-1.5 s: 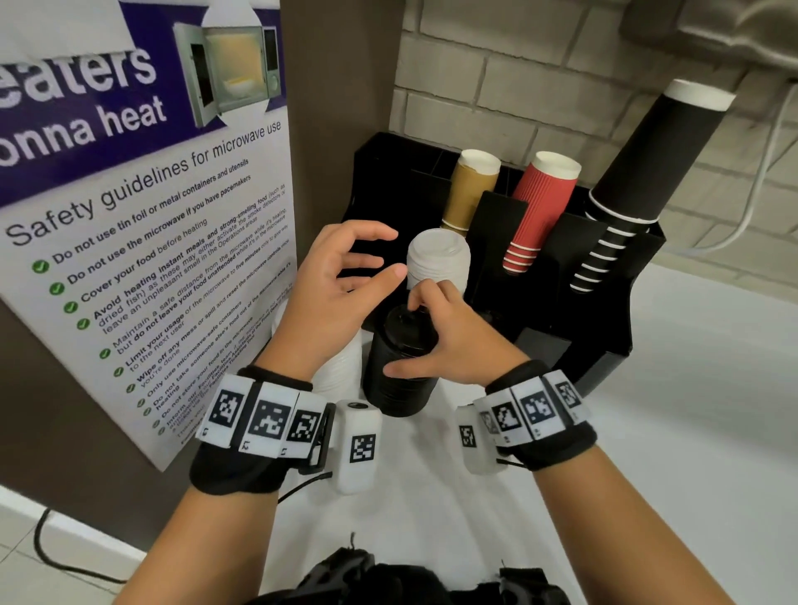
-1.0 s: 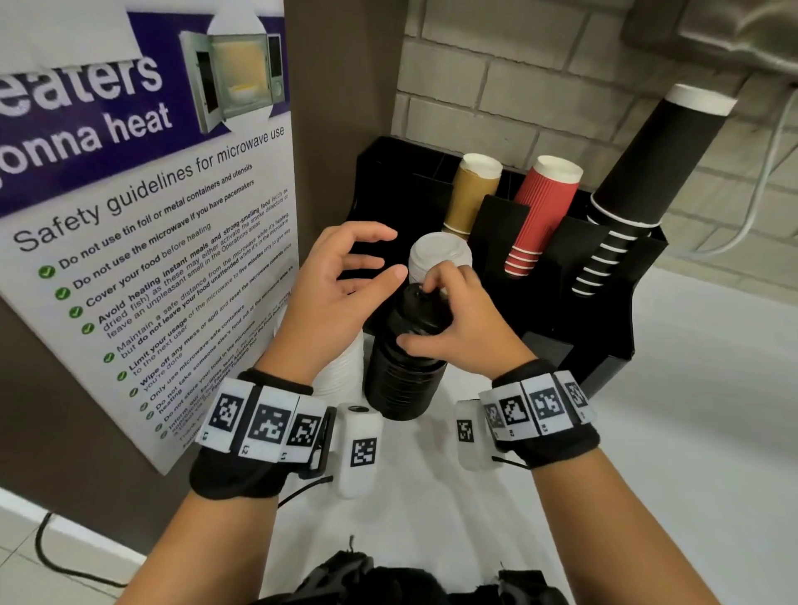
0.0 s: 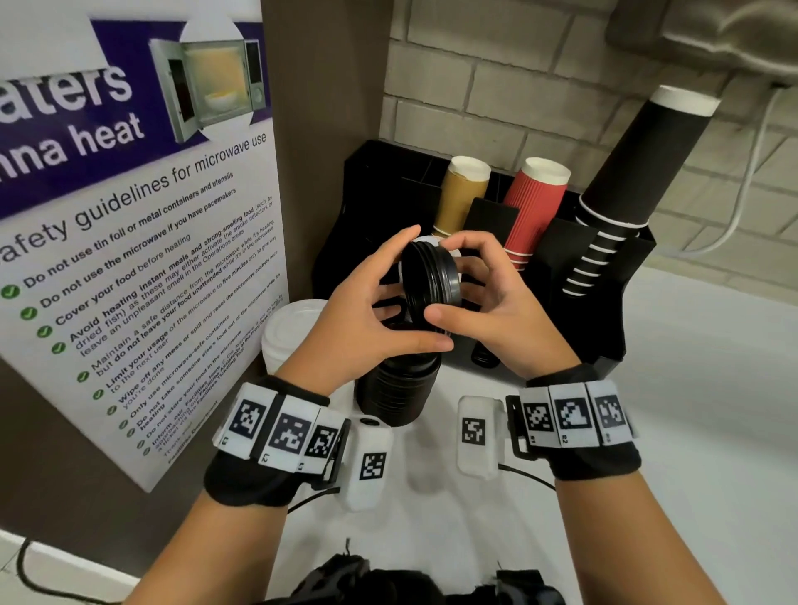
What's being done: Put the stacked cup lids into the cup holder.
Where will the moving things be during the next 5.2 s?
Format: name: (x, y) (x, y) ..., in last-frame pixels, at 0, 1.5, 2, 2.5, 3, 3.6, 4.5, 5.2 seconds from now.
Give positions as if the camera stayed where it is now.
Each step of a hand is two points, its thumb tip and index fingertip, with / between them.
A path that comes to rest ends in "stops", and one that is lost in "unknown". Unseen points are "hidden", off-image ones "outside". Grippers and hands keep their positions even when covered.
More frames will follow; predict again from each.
small stack of black lids: hidden (406, 349) (398, 345) (440, 284) (441, 292) (501, 297) hidden hidden
left hand: (451, 346)/(422, 224) (378, 279)/(372, 247) (376, 276)/(371, 244) (448, 340)/(428, 247) (461, 368)/(433, 240) (386, 277)/(373, 229) (389, 276)/(384, 237) (394, 281)/(389, 242)
right hand: (424, 311)/(439, 249) (460, 311)/(458, 285) (378, 379)/(391, 324) (426, 307)/(432, 250) (436, 326)/(443, 259) (489, 326)/(505, 271) (481, 373)/(476, 303) (374, 393)/(387, 339)

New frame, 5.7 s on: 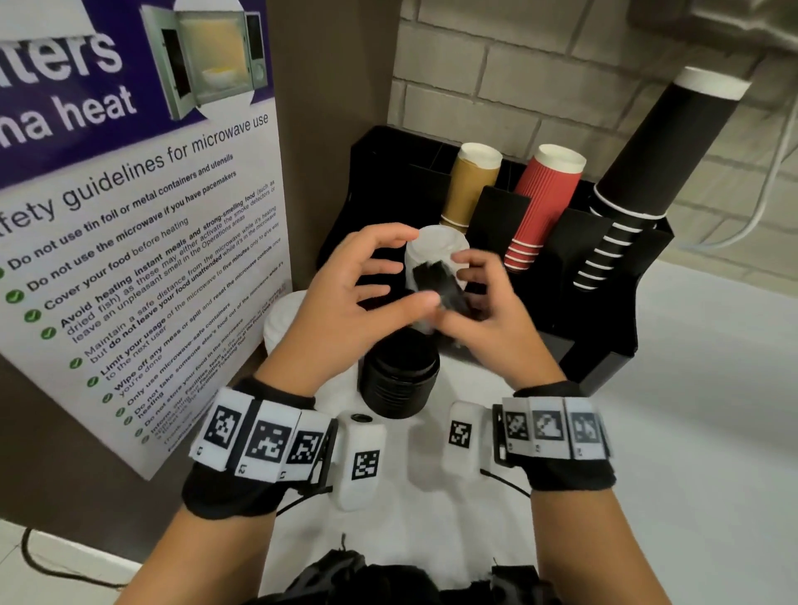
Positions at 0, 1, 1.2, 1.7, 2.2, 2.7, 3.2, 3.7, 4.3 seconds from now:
small stack of black lids: (441, 287) (461, 317) (469, 313) (468, 322) (552, 255) (501, 304) (496, 318) stops
left hand: (434, 297)/(422, 230) (473, 375)/(451, 258) (484, 374)/(463, 257) (476, 380)/(470, 264) (462, 329)/(439, 236) (412, 287)/(413, 240) (408, 288)/(411, 241) (413, 288)/(410, 240) (414, 292)/(413, 247)
right hand: (426, 316)/(446, 265) (467, 345)/(472, 271) (468, 348)/(480, 270) (465, 351)/(473, 277) (536, 270)/(578, 216) (497, 333)/(491, 279) (487, 352)/(489, 288) (498, 348)/(490, 287) (490, 339)/(497, 317)

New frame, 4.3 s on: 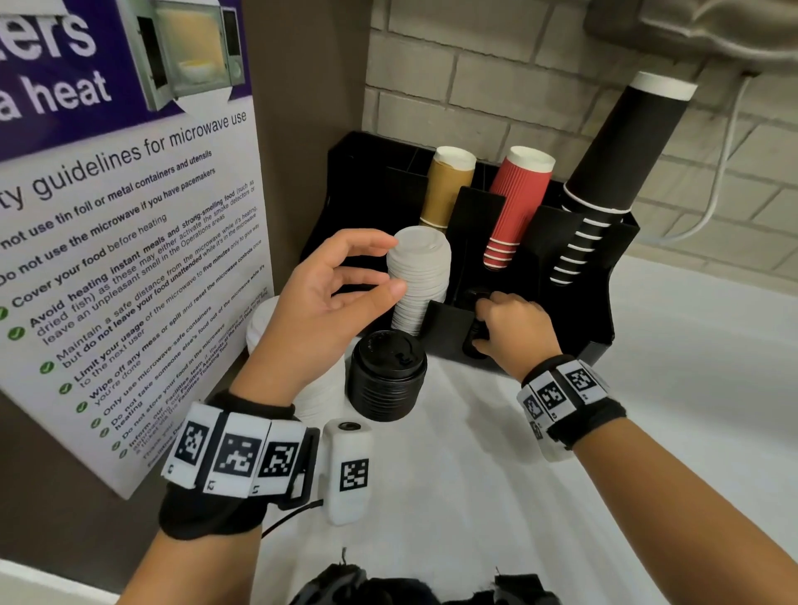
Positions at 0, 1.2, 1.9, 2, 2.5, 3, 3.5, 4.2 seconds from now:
small stack of black lids: (389, 355) (382, 353) (448, 311) (449, 312) (464, 301) (488, 284) (485, 313) (485, 301)
left hand: (402, 285)/(399, 241) (396, 285)/(398, 241) (457, 365)/(441, 262) (458, 364)/(441, 261) (459, 354)/(424, 241) (409, 293)/(402, 243) (408, 295)/(403, 249) (401, 293)/(397, 251)
right hand: (475, 337)/(480, 315) (373, 386)/(378, 328) (447, 337)/(442, 268) (449, 340)/(442, 269) (455, 322)/(458, 256) (483, 310)/(476, 272) (482, 334)/(479, 297) (370, 405)/(370, 344)

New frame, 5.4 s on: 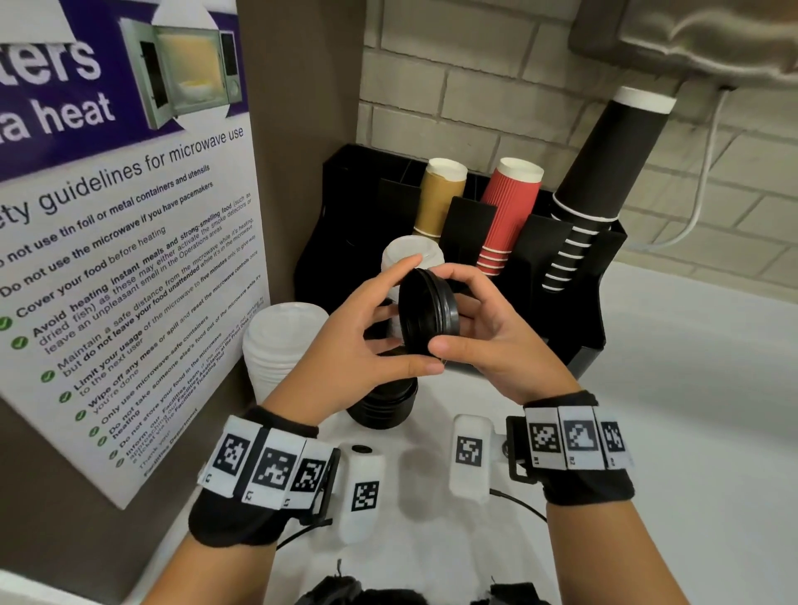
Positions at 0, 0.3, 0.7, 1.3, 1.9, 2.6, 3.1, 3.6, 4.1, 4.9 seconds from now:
small stack of black lids: (429, 312) (494, 259) (482, 290) (480, 315) (484, 303) hidden hidden hidden hidden hidden
small stack of black lids: hidden (380, 379) (380, 379) (380, 379) (376, 380) (425, 324) (447, 334) (463, 315) (486, 282) (484, 306)
left hand: (445, 367)/(423, 254) (411, 311)/(383, 238) (380, 289)/(377, 246) (391, 287)/(385, 251) (391, 289)/(387, 252) (441, 347)/(417, 262) (451, 382)/(434, 276) (441, 359)/(409, 261) (407, 301)/(395, 256) (405, 308)/(395, 264)
right hand: (429, 344)/(429, 274) (473, 278)/(504, 232) (478, 320)/(467, 278) (477, 338)/(478, 301) (371, 398)/(367, 345) (413, 341)/(417, 273) (445, 343)/(440, 283) (450, 325)/(459, 265) (474, 298)/(470, 260) (481, 331)/(473, 278)

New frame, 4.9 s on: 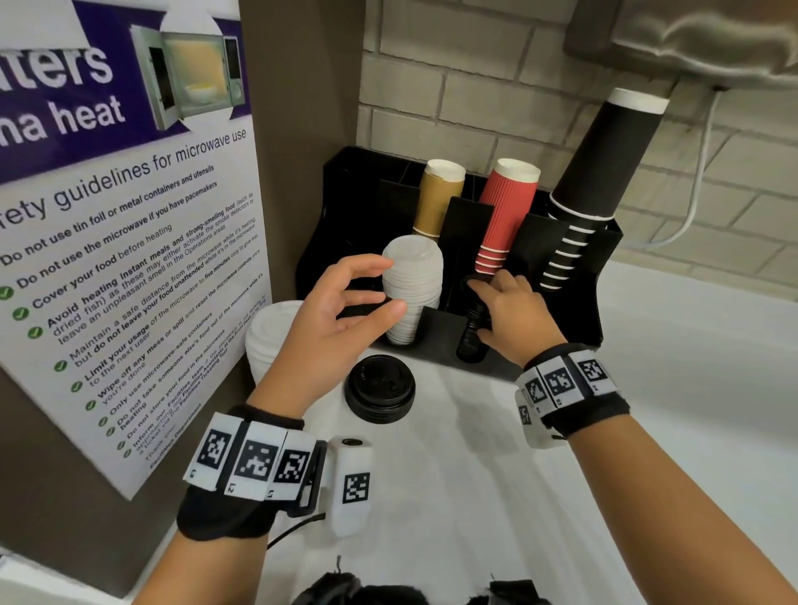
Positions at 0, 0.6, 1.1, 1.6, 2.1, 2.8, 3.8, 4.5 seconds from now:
small stack of black lids: (380, 384) (371, 386) (384, 374) (442, 333) (443, 329) (489, 273) (484, 282) (494, 278)
left hand: (404, 303)/(394, 261) (396, 304)/(389, 262) (398, 304)/(391, 261) (450, 382)/(433, 282) (449, 381)/(435, 284) (417, 319)/(406, 266) (425, 326)/(416, 279) (420, 305)/(414, 259)
right hand: (480, 329)/(472, 276) (365, 422)/(357, 353) (379, 408)/(375, 344) (437, 357)/(428, 290) (435, 359)/(433, 291) (480, 296)/(468, 263) (471, 311)/(459, 273) (393, 400)/(381, 362)

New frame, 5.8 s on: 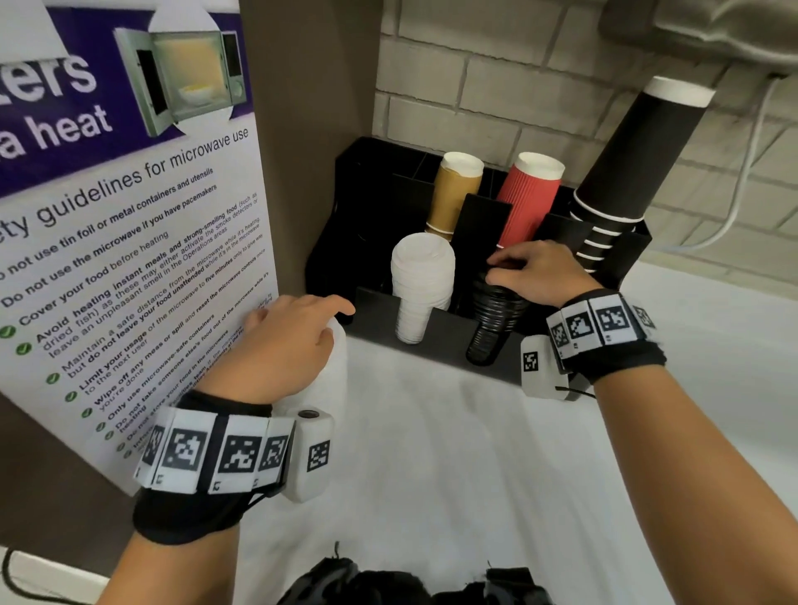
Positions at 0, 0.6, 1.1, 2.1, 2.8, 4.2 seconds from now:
stack of large white lids: (318, 372) (318, 372) (318, 372) (321, 370) (321, 370) (487, 366)
left hand: (324, 319)/(356, 297) (324, 318)/(356, 297) (324, 320)/(356, 296) (332, 326)/(352, 298) (334, 328)/(352, 300) (503, 400)/(481, 296)
right hand: (486, 272)/(485, 260) (491, 323)/(492, 283) (494, 337)/(489, 273) (423, 285)/(422, 228) (400, 278)/(400, 233) (494, 386)/(514, 317)

